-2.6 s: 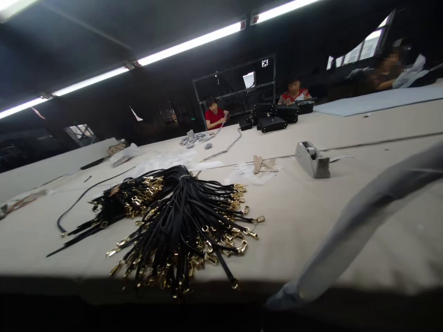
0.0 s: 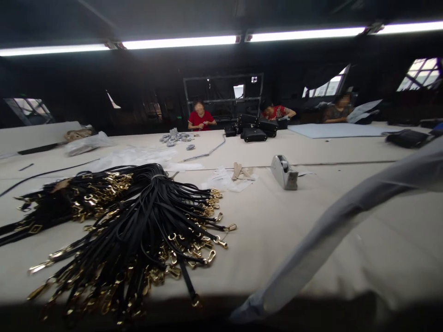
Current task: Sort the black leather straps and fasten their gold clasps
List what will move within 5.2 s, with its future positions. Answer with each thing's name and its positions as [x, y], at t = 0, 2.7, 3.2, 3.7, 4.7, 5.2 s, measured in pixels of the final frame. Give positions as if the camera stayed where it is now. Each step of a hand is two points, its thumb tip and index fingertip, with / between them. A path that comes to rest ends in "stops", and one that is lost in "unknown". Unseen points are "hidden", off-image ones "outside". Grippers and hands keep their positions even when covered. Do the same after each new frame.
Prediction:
black strap in translucent sleeve: hidden [237, 245] [266, 227] [254, 234] [269, 183] [248, 206]

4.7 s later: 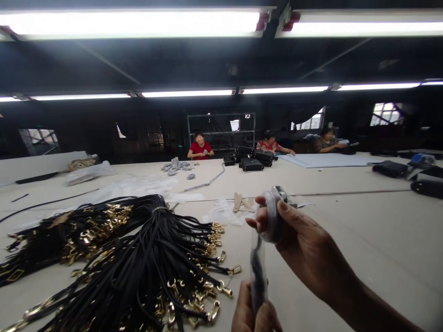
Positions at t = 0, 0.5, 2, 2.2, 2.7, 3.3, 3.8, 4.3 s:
black strap in translucent sleeve: [270, 221] [253, 244] [282, 279] [286, 280] [273, 288] [263, 295] [260, 295] [264, 290]
right hand: [279, 204]/[259, 204] [253, 273]/[257, 273] [282, 240]/[281, 268] [284, 240]/[282, 266] [267, 250]/[267, 269] [256, 253]/[251, 282] [256, 255]/[257, 291] [262, 243]/[257, 269]

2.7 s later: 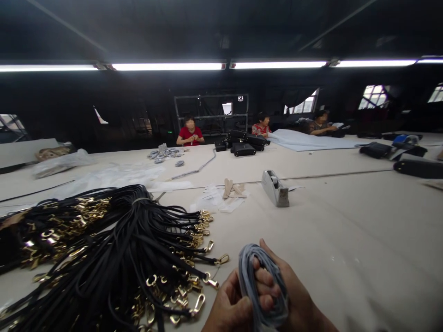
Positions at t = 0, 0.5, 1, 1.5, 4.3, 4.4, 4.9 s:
black strap in translucent sleeve: [261, 284] [249, 293] [246, 293] [251, 287] hidden [221, 222] [222, 222]
brown cardboard strip: hidden hidden hidden hidden [234, 189] [242, 206] [234, 227]
left hand: [267, 302]/[257, 266] [242, 316]/[246, 289] [243, 318]/[243, 290] [254, 328]/[255, 291] unknown
right hand: [256, 240]/[254, 264] [243, 244]/[236, 279] [243, 247]/[243, 290] [250, 235]/[244, 261] [231, 189]/[229, 191] [234, 201]/[232, 203] [227, 222]/[229, 229]

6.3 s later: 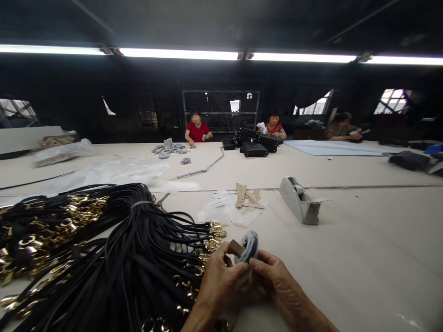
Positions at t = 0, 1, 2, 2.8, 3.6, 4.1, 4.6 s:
brown cardboard strip: [237, 249] [242, 263] hidden hidden hidden hidden hidden
left hand: [246, 265]/[244, 263] [250, 267]/[244, 268] [232, 261]/[239, 262] [241, 260]/[241, 252] [245, 258]/[243, 256] unknown
right hand: [250, 260]/[241, 255] [250, 261]/[243, 257] [245, 265]/[241, 265] [249, 257]/[245, 259] [255, 257]/[247, 255] [313, 194]/[314, 199] [315, 204]/[315, 209]

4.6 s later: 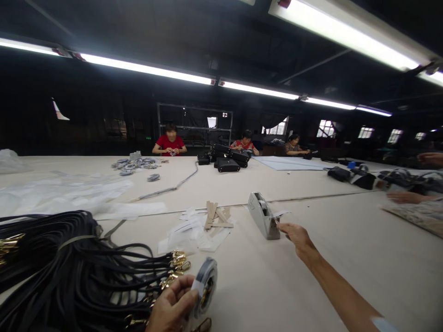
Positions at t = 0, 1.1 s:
right hand: [277, 219]/[277, 224] [198, 287]/[208, 300]

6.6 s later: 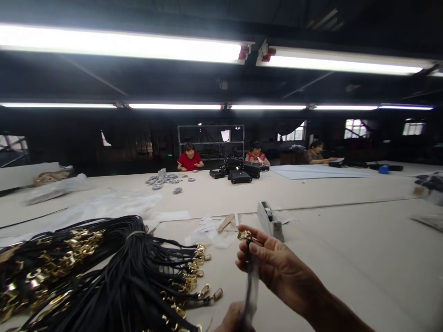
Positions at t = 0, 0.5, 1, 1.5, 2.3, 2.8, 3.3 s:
black strap in translucent sleeve: [251, 281] [269, 280] [265, 307] [264, 317] [255, 282] [239, 318] [236, 331]
right hand: [251, 243]/[242, 228] [274, 248]/[277, 246] [272, 310]/[271, 329] [279, 319]/outside [262, 255]/[255, 256] outside [244, 289]/[230, 328]

